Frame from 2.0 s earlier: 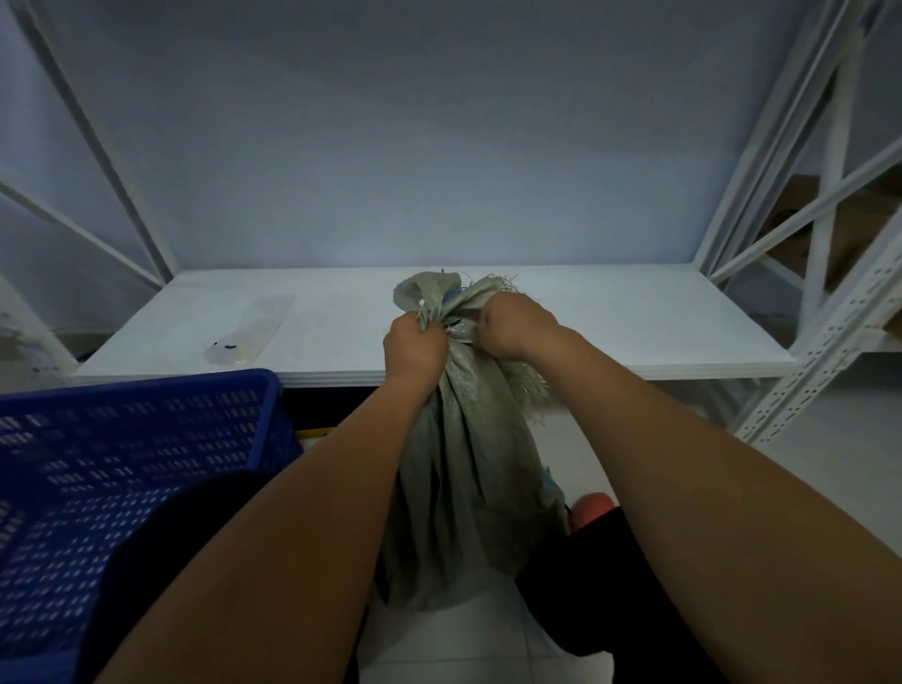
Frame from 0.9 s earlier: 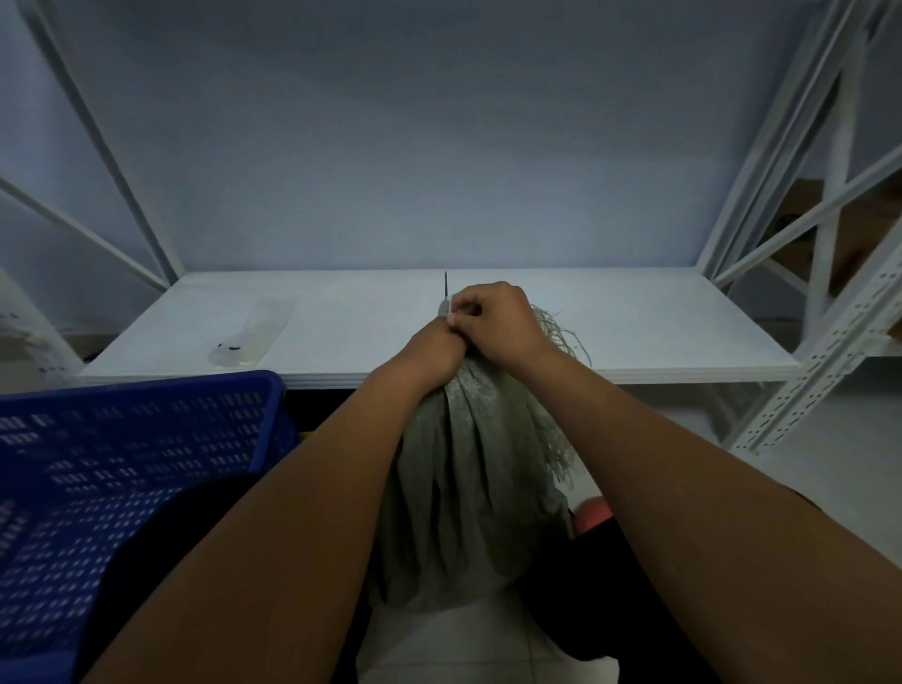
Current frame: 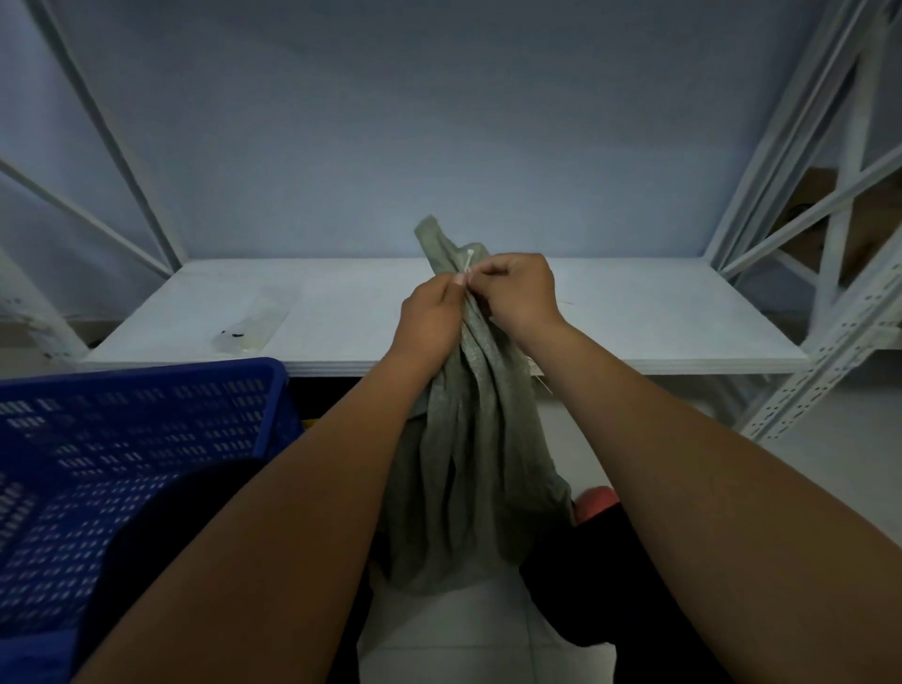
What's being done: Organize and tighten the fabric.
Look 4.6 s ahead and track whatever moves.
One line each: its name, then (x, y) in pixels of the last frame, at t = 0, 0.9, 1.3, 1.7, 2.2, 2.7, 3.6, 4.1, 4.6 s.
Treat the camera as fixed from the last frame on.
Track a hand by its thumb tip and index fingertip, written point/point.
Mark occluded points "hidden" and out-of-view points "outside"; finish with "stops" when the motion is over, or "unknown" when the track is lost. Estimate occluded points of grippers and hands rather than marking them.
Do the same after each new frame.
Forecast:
green woven sack: (465, 423) (465, 425) (465, 426) (466, 427) (465, 425) (462, 428) (458, 426) (450, 423) (447, 430)
white zip tie: (467, 265) (468, 260) (469, 260) (469, 260) (468, 263) (468, 277) (451, 300) (433, 293) (445, 308)
left hand: (456, 274)/(473, 289) (455, 286)/(465, 251) (453, 289)/(463, 251) (453, 289)/(459, 249) (450, 288)/(460, 251) (446, 294)/(467, 277) (459, 308)/(447, 275) (437, 302)/(420, 292) (434, 284)/(404, 281)
right hand: (465, 277)/(463, 279) (475, 263)/(468, 262) (476, 264)/(468, 262) (478, 266)/(470, 264) (479, 268)/(468, 269) (475, 285)/(467, 265) (482, 301)/(471, 302) (459, 320)/(438, 312) (473, 301)/(463, 309)

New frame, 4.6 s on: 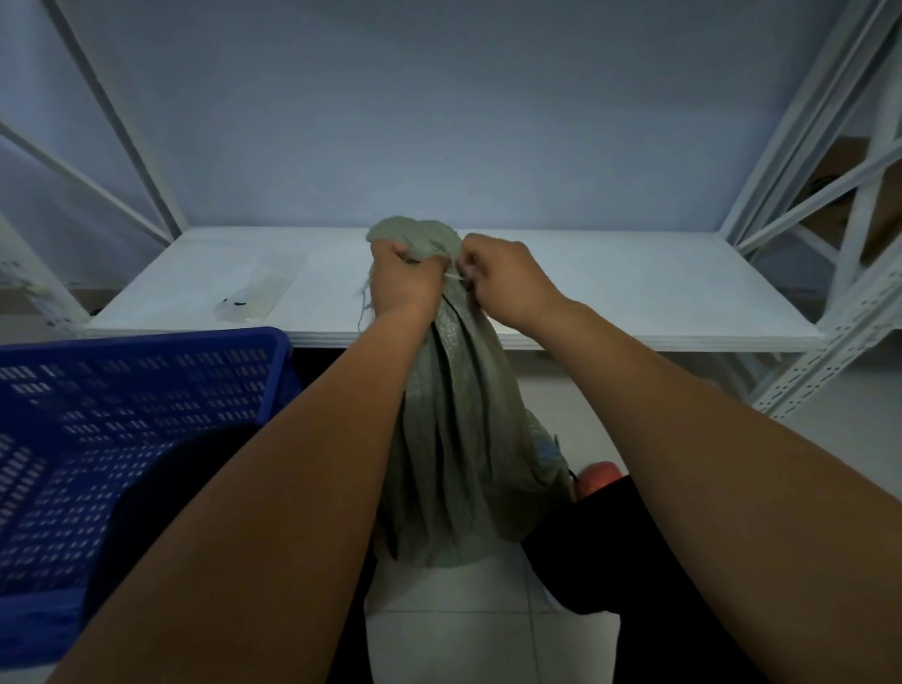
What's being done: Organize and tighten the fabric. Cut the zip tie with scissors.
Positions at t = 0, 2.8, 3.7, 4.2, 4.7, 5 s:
green woven sack: (454, 402) (467, 435) (501, 456) (463, 451) (454, 444) (456, 440)
white zip tie: (454, 276) hidden hidden hidden (539, 407) (541, 409)
left hand: (442, 251)/(411, 248) (465, 318)/(442, 307) (531, 383)/(526, 401) (540, 420)/(532, 438) (537, 412)/(518, 430) (536, 414)/(519, 434)
right hand: (483, 270)/(472, 277) (457, 275)/(457, 282) (548, 371)/(548, 384) (566, 449)/(569, 453) (567, 472)/(569, 475) (563, 466)/(563, 470)

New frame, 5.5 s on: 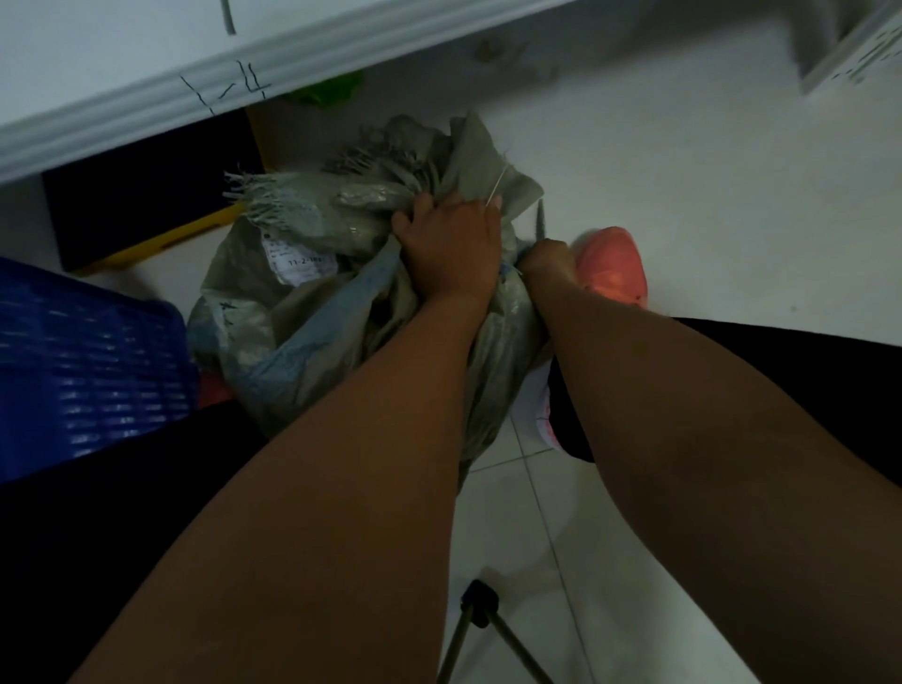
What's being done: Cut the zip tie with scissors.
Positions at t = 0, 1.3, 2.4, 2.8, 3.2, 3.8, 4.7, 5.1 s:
green woven sack: (359, 289) outside outside outside outside outside outside outside

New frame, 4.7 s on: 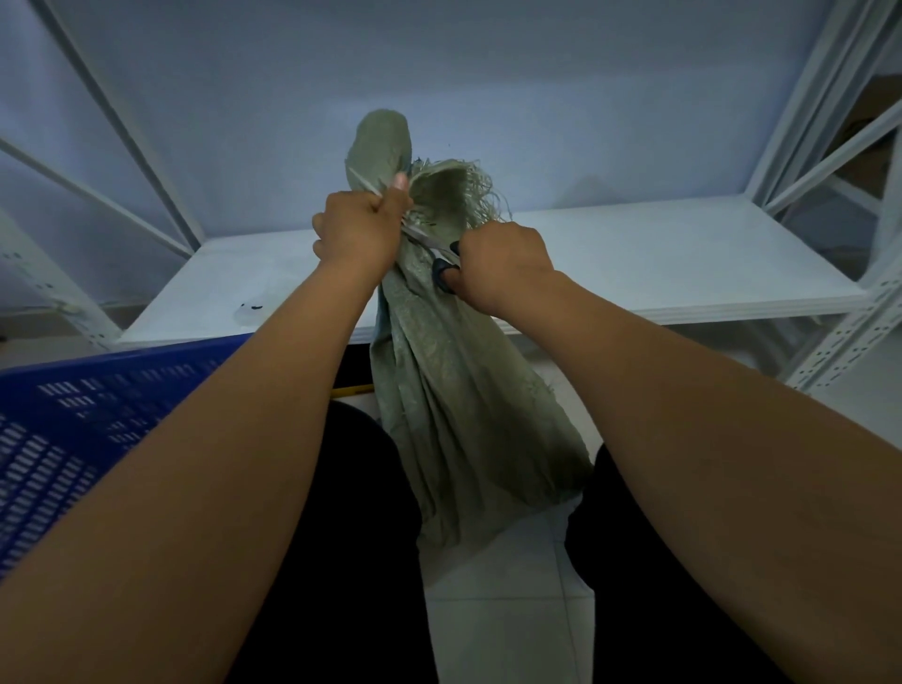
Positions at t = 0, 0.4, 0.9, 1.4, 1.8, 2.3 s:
green woven sack: (451, 355) (449, 369) (454, 361) (455, 377) (454, 375) (458, 383)
white zip tie: (375, 193) (366, 188) (386, 186) (406, 211) (368, 203) hidden
black-handled scissors: (437, 255) (433, 270) (431, 260) (432, 272) (440, 268) (448, 277)
left hand: (404, 163)/(404, 221) (400, 171)/(412, 215) (420, 173)/(430, 226) (402, 152)/(424, 202) (398, 207)/(394, 242) (410, 269)/(419, 269)
right hand: (445, 263)/(480, 266) (439, 268)/(472, 275) (429, 267)/(467, 273) (437, 277)/(460, 278) (442, 279)/(473, 281) (452, 286)/(482, 291)

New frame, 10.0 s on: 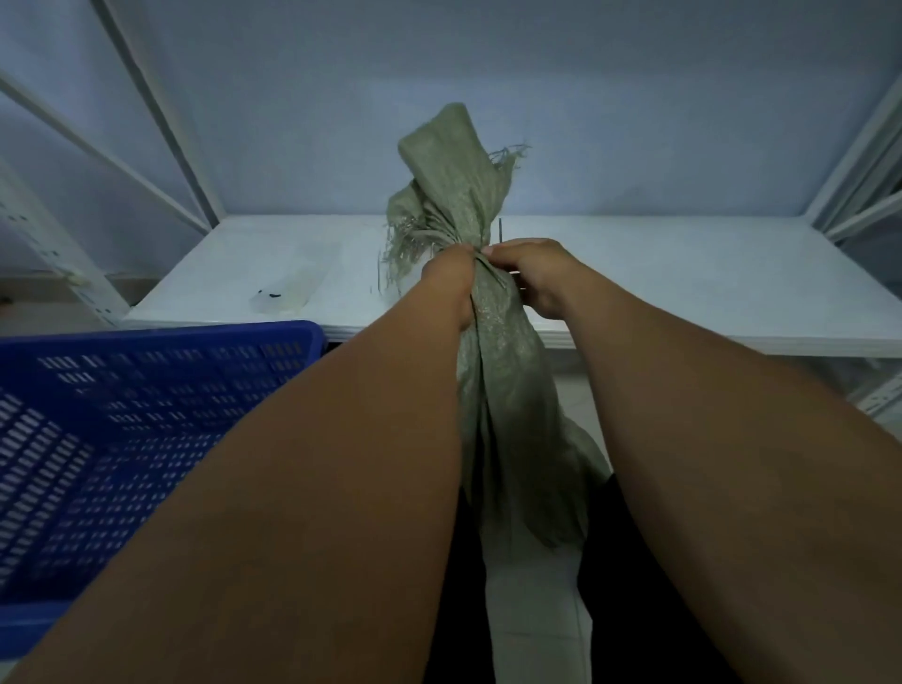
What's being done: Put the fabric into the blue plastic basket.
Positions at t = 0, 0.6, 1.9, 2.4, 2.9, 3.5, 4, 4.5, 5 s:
green woven sack: (505, 353) (498, 361) (496, 369) (502, 360) (507, 354) (506, 367) stops
left hand: (473, 252)/(487, 264) (485, 258)/(466, 257) (482, 267)/(482, 272) (476, 271)/(479, 271) (497, 282)/(507, 292) (493, 268)/(486, 282) (515, 263)/(484, 271) (527, 311)/(502, 306) (502, 293)/(494, 294)
right hand: (481, 255)/(482, 259) (496, 266)/(493, 275) (504, 267)/(499, 279) (499, 262)/(495, 279) (505, 253)/(492, 262) (469, 256)/(486, 266) (491, 235)/(499, 241) (508, 225)/(510, 240) (507, 257)/(494, 289)

